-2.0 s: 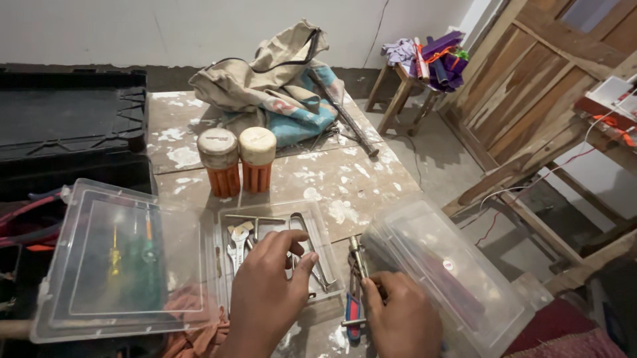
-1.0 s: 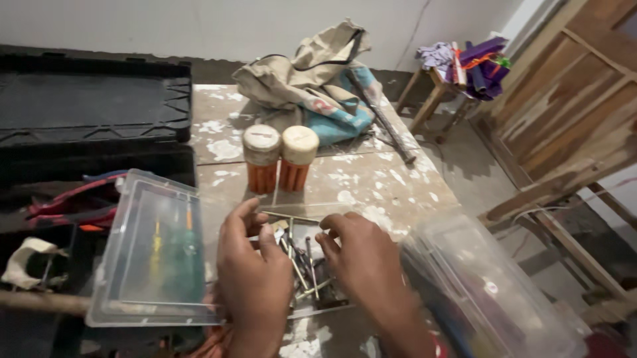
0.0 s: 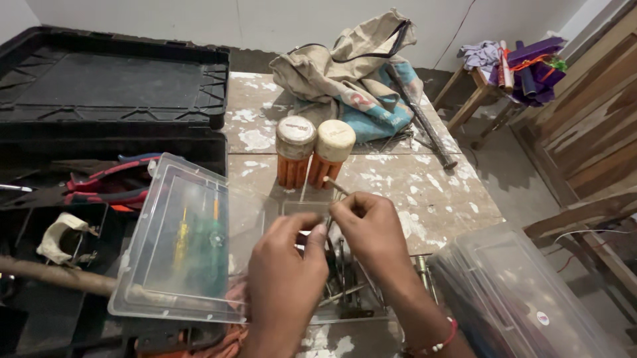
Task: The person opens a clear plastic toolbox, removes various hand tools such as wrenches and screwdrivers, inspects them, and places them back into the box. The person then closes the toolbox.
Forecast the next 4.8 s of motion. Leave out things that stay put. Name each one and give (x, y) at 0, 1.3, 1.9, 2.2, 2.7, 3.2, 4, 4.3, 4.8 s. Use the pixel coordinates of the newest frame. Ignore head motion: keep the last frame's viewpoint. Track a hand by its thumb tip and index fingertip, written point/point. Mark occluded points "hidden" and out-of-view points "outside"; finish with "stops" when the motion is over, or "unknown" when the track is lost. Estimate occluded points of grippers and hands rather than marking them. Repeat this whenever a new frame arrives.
T-handle socket wrench: (332, 217) (247, 200) (316, 185) (323, 192) (329, 193) (318, 209) (350, 224) (431, 257) (429, 287)
left hand: (319, 228)/(315, 219) (264, 198)/(259, 199) (304, 204)/(306, 199) (316, 209)/(314, 199) (316, 209)/(308, 196) (312, 204)/(322, 197) (355, 233)/(352, 228) (389, 261)/(383, 254) (377, 255)/(369, 249)
right hand: (336, 205)/(338, 221) (298, 227)/(308, 198) (310, 219)/(306, 206) (326, 214)/(313, 207) (337, 212)/(318, 205) (337, 230)/(312, 223) (357, 249)/(356, 240) (439, 290)/(441, 275) (437, 310)/(441, 298)

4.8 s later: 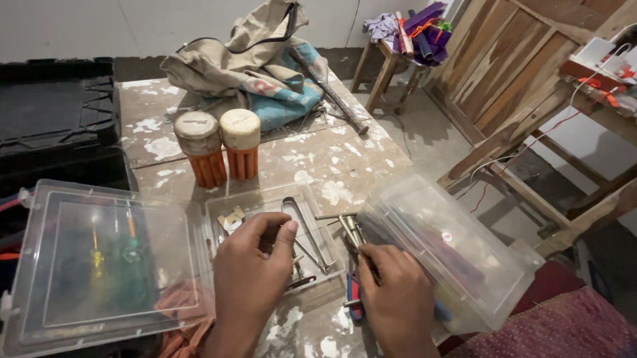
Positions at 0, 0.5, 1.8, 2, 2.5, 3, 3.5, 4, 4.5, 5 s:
T-handle socket wrench: (353, 242) (345, 227) (345, 240) stops
U-shaped flat metal tongs: (307, 234) (307, 234) (225, 183) (212, 185) (208, 182) (189, 206) (212, 217) (196, 205) (182, 189) (197, 182)
left hand: (291, 225)/(286, 222) (234, 213)/(228, 204) (208, 202)/(220, 186) (186, 199)/(196, 185) (176, 200)/(195, 186) (165, 197)/(194, 194) (186, 190)/(219, 187) (134, 209)/(215, 202) (169, 194)/(181, 179) (184, 191)/(186, 175)
right hand: (360, 259)/(363, 248) (334, 244)/(337, 231) (209, 179)/(221, 191) (223, 173)/(229, 171) (226, 190)/(221, 194) (214, 202)/(199, 203) (227, 197)/(201, 175) (221, 208)/(205, 183) (209, 207)/(212, 184) (231, 174)/(220, 183)

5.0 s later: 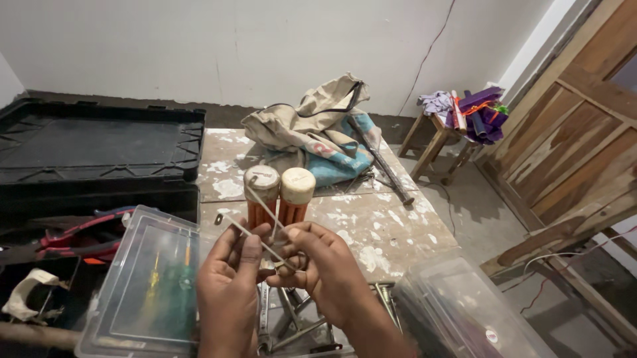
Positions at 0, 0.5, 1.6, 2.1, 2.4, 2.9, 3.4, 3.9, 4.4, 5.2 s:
U-shaped flat metal tongs: (264, 231) (266, 235) (295, 247) (403, 347) (392, 342) (380, 330) (363, 311) stops
T-handle key with flat brass plate: (292, 313) (292, 313) (292, 313) (292, 313) (292, 313) (292, 313) (292, 313) (275, 285) (298, 256) (304, 241)
left hand: (254, 238)/(256, 223) (260, 240)/(248, 222) (309, 261)/(285, 233) (317, 267)/(301, 244) (310, 271)/(296, 250) (270, 255)/(253, 240) (237, 247)/(235, 230) (241, 246)/(238, 232) (260, 246)/(259, 240) (243, 237)/(261, 240)
right hand: (295, 231)/(284, 236) (301, 238)/(281, 244) (325, 282)/(325, 262) (399, 355)/(427, 327) (387, 355)/(412, 328) (381, 346)/(402, 327) (298, 302)/(310, 292) (280, 303)/(297, 301) (290, 276)/(311, 278) (316, 234)/(306, 252)

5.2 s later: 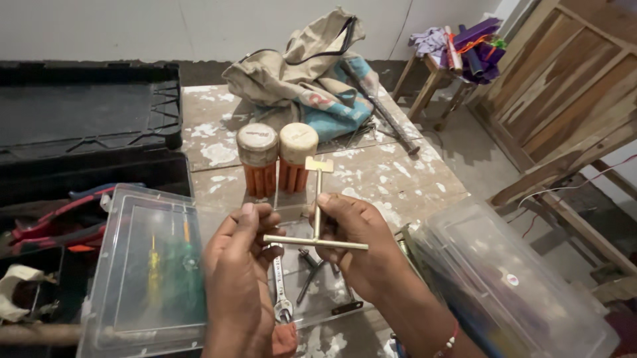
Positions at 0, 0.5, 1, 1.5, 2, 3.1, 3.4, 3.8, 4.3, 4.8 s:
T-handle key with flat brass plate: (317, 207) (330, 182) (290, 237) (321, 204) (318, 197) (358, 222) (405, 244) (408, 249) (389, 243) (378, 232)
left hand: (246, 210)/(265, 210) (274, 205)/(281, 208) (252, 208)/(261, 197) (277, 210)/(290, 207) (262, 208)/(275, 200) (325, 235)/(324, 225) (304, 226)/(302, 217) (273, 215)/(268, 204) (266, 215)/(262, 206) (258, 213)/(251, 202)
right hand: (327, 197)/(318, 218) (329, 190)/(317, 194) (296, 225)/(280, 207) (331, 194)/(322, 176) (337, 192)/(338, 188) (348, 219)/(354, 209) (399, 256)/(413, 243) (409, 273)/(416, 261) (398, 259)/(402, 255) (378, 247)/(382, 236)

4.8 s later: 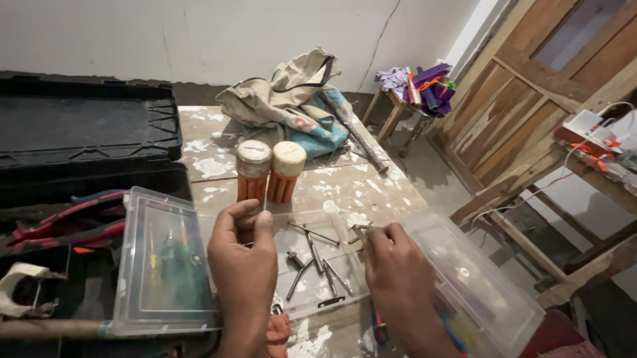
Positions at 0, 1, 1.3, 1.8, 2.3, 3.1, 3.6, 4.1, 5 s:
T-handle key with flat brass plate: (362, 237) (388, 251) stops
long steel nail: (315, 233) (282, 202) (289, 241) (333, 204) (337, 202) (339, 220) (322, 215) (324, 212) (408, 266)
left hand: (266, 215)/(259, 207) (273, 214)/(268, 209) (277, 219)/(273, 204) (282, 217)/(286, 222) (281, 217)/(287, 222) (288, 221)/(290, 217) (276, 216)/(277, 220) (289, 220)/(286, 233) (295, 224)/(281, 214)
right hand: (365, 246)/(368, 238) (284, 234)/(281, 229) (291, 244)/(291, 227) (310, 216)/(300, 208) (317, 211)/(316, 209) (302, 221)/(299, 227) (301, 226)/(298, 233) (304, 238)/(304, 225) (394, 278)/(394, 263)

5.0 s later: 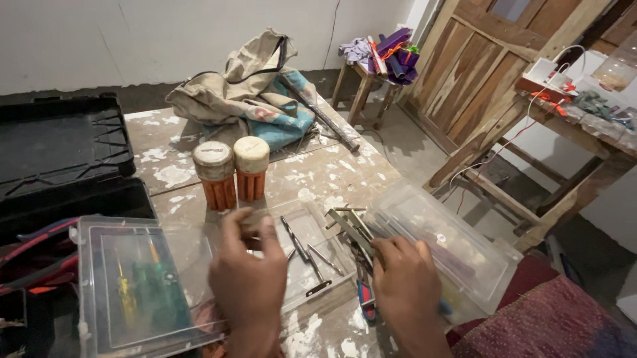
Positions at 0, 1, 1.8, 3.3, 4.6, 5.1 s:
twist drill bit: (294, 239) (283, 235) (245, 220) (255, 199) (251, 237) (284, 230)
left hand: (268, 222)/(252, 214) (237, 225)/(224, 217) (210, 217)/(218, 211) (227, 214)/(233, 217) (228, 215)/(236, 210) (270, 224)/(272, 219)
right hand: (375, 256)/(373, 241) (291, 249)/(305, 252) (262, 223)/(253, 236) (272, 193)/(256, 191) (256, 217)/(250, 224) (292, 245)/(290, 231)

